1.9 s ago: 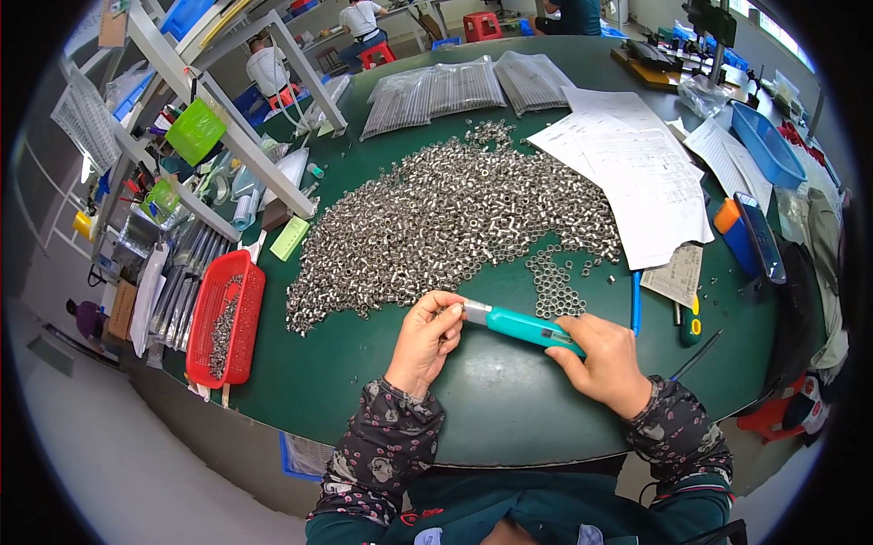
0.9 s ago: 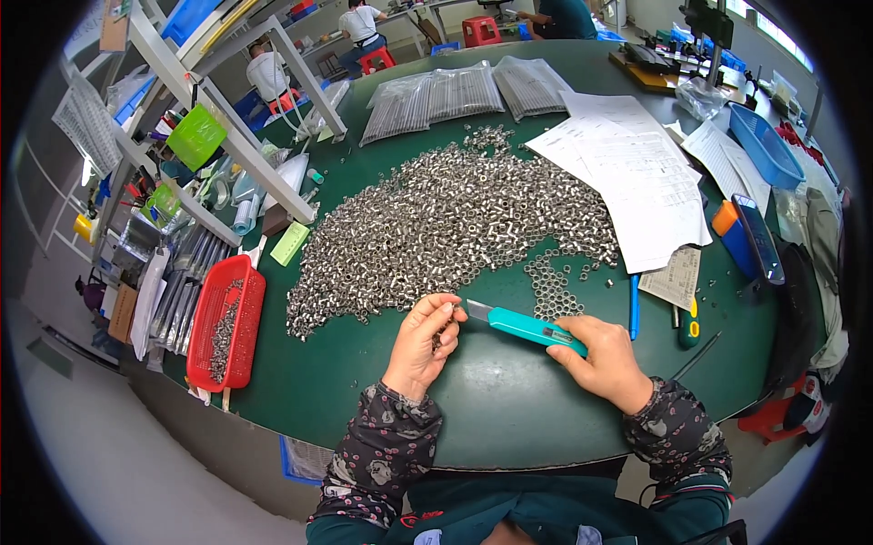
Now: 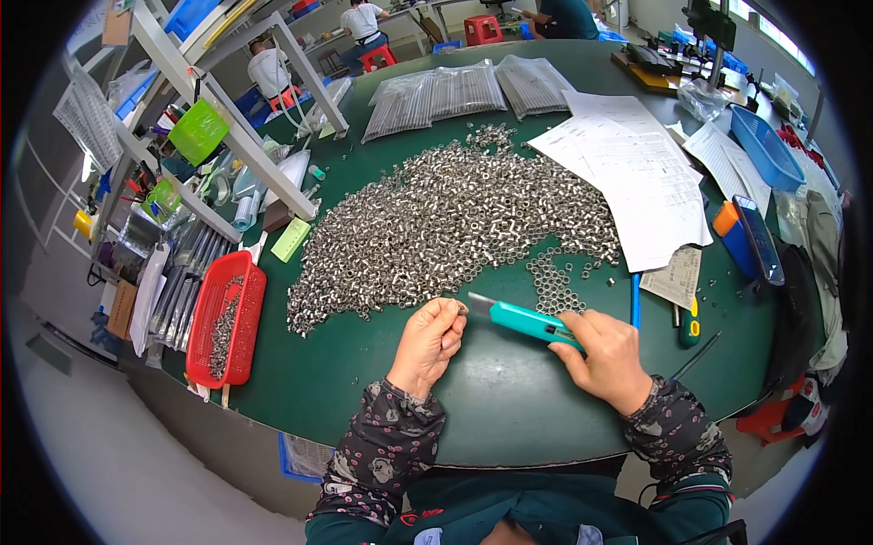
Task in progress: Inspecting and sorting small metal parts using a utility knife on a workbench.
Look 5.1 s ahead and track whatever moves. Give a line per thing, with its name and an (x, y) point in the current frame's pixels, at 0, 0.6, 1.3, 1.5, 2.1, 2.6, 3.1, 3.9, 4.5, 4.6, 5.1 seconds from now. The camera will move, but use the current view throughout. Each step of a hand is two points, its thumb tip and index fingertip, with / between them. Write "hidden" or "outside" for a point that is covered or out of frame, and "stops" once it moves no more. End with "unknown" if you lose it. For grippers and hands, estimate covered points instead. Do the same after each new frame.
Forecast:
teal utility knife: (533, 324) (538, 318) (563, 286) (553, 288) (541, 315) (531, 328) stops
small metal ring: (462, 309) (451, 305) (531, 310) (531, 308) hidden hidden hidden hidden hidden hidden hidden
small metal ring: hidden hidden hidden hidden (450, 292) (465, 301) stops
left hand: (450, 301)/(460, 310) (440, 296)/(450, 307) (534, 324)/(522, 312) (534, 318)/(521, 308) (441, 295)/(447, 286) (456, 301)/(462, 293) (456, 302)/(464, 301) (455, 300)/(463, 310) (450, 296)/(462, 317) (449, 295)/(461, 319) (450, 295)/(465, 309)
right hand: (560, 346)/(566, 320) (569, 346)/(566, 322) (579, 314)/(592, 290) (574, 317)/(585, 291) (562, 336)/(564, 311) (555, 348)/(550, 323) (554, 350)/(548, 328) (556, 349)/(554, 317) stops

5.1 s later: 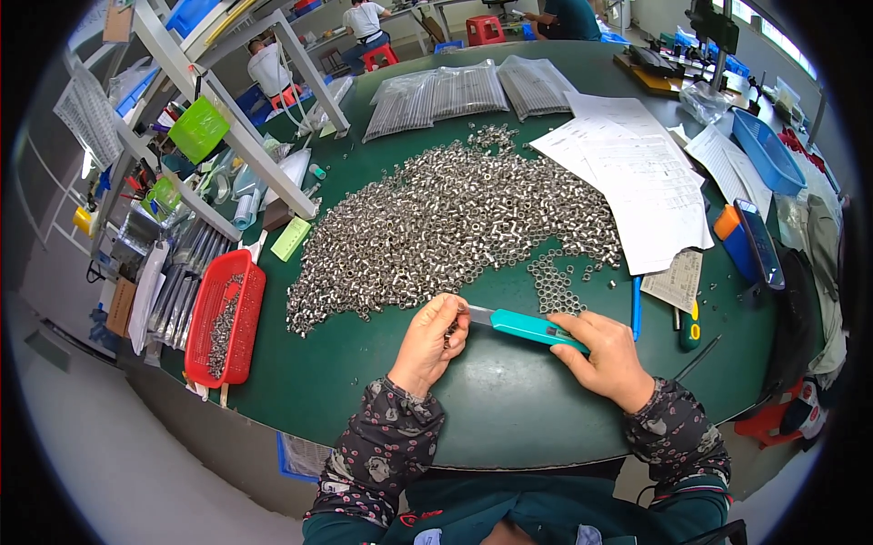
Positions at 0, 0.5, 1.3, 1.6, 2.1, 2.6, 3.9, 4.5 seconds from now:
left hand: (450, 296)/(464, 310) (458, 303)/(464, 311) (438, 291)/(454, 307) (447, 298)/(458, 300) (455, 304)/(464, 297) (458, 304)/(465, 299) (447, 296)/(460, 293) (452, 299)/(464, 292)

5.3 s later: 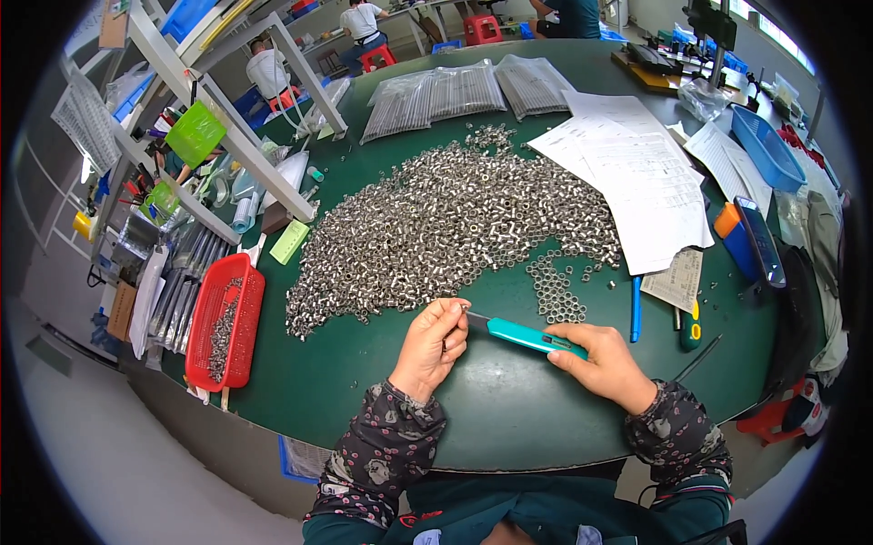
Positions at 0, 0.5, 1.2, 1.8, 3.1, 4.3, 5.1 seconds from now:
right hand: (552, 359)/(551, 336) (557, 350)/(557, 324) (550, 361)/(545, 344) (546, 359)/(543, 341) (554, 354)/(553, 330) (556, 354)/(558, 326) (559, 349)/(561, 321)

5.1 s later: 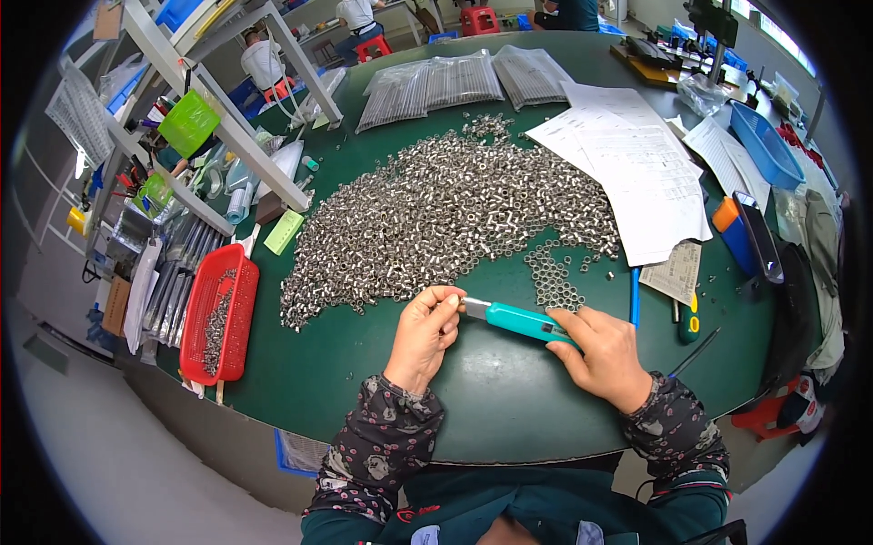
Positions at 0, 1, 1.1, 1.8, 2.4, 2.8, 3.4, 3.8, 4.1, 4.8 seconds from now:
teal utility knife: (528, 323) (562, 270) (564, 277) (527, 324) (527, 326) (526, 326) (525, 328) (524, 331) (524, 334) (535, 336)
small metal ring: (461, 302) (530, 292) hidden hidden hidden hidden hidden hidden hidden hidden
small metal ring: hidden hidden hidden (455, 294) (460, 303) (460, 305) (458, 307) (456, 313) (454, 323) (469, 348)
left hand: (454, 298)/(460, 295) (529, 297)/(518, 289) (515, 296)/(511, 292) (446, 293)/(456, 288) (450, 294)/(460, 301) (450, 295)/(459, 305) (450, 295)/(458, 307) (448, 296)/(452, 314) (450, 305)/(446, 327) (472, 330)/(459, 353)
right hand: (559, 340)/(561, 311) (582, 308)/(591, 276) (581, 310)/(590, 279) (551, 345)/(551, 324) (553, 347)/(552, 325) (554, 345)/(554, 322) (553, 347)/(551, 322) (553, 349)/(552, 324) (556, 351)/(553, 324) (580, 338)/(571, 311)

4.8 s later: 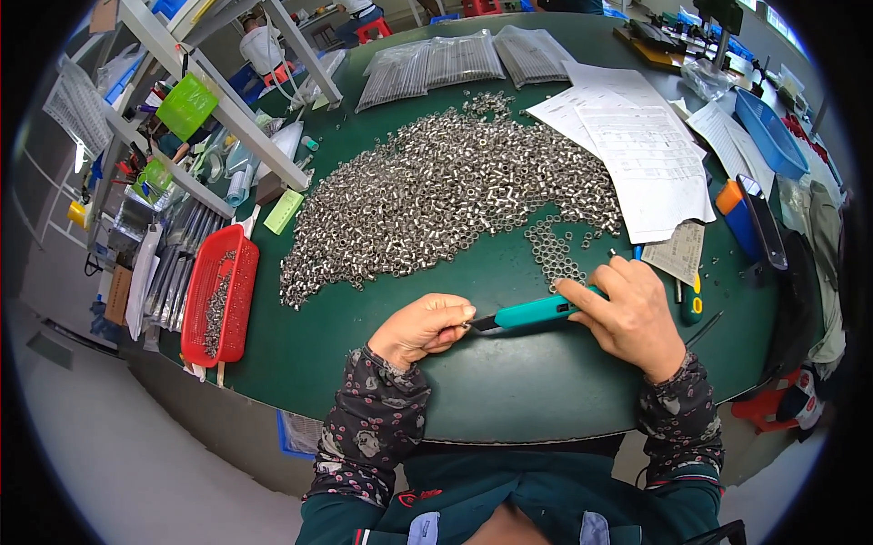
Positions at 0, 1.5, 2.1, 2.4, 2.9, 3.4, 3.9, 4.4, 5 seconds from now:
teal utility knife: (535, 312) (528, 304) (529, 298) (530, 295) (540, 290) (536, 293) (530, 301) (541, 275) (533, 295)
small metal ring: (468, 324) (462, 279) (461, 283) (461, 284) (440, 267) (446, 267) (456, 275) stops
left hand: (471, 307)/(458, 329) (455, 277)/(460, 272) (452, 280)/(462, 275) (454, 280)/(463, 277) (429, 263)/(443, 263) (436, 267)/(452, 260) (445, 270)/(455, 269) (451, 276)/(461, 281) (452, 276)/(461, 279)
right hand: (580, 316)/(571, 287) (555, 321)/(551, 302) (558, 316)/(558, 291) (562, 313)/(563, 285) (572, 313)/(566, 281) (563, 314)/(568, 284) (556, 321)/(556, 296) (564, 309)/(571, 279) (559, 316)/(565, 289)

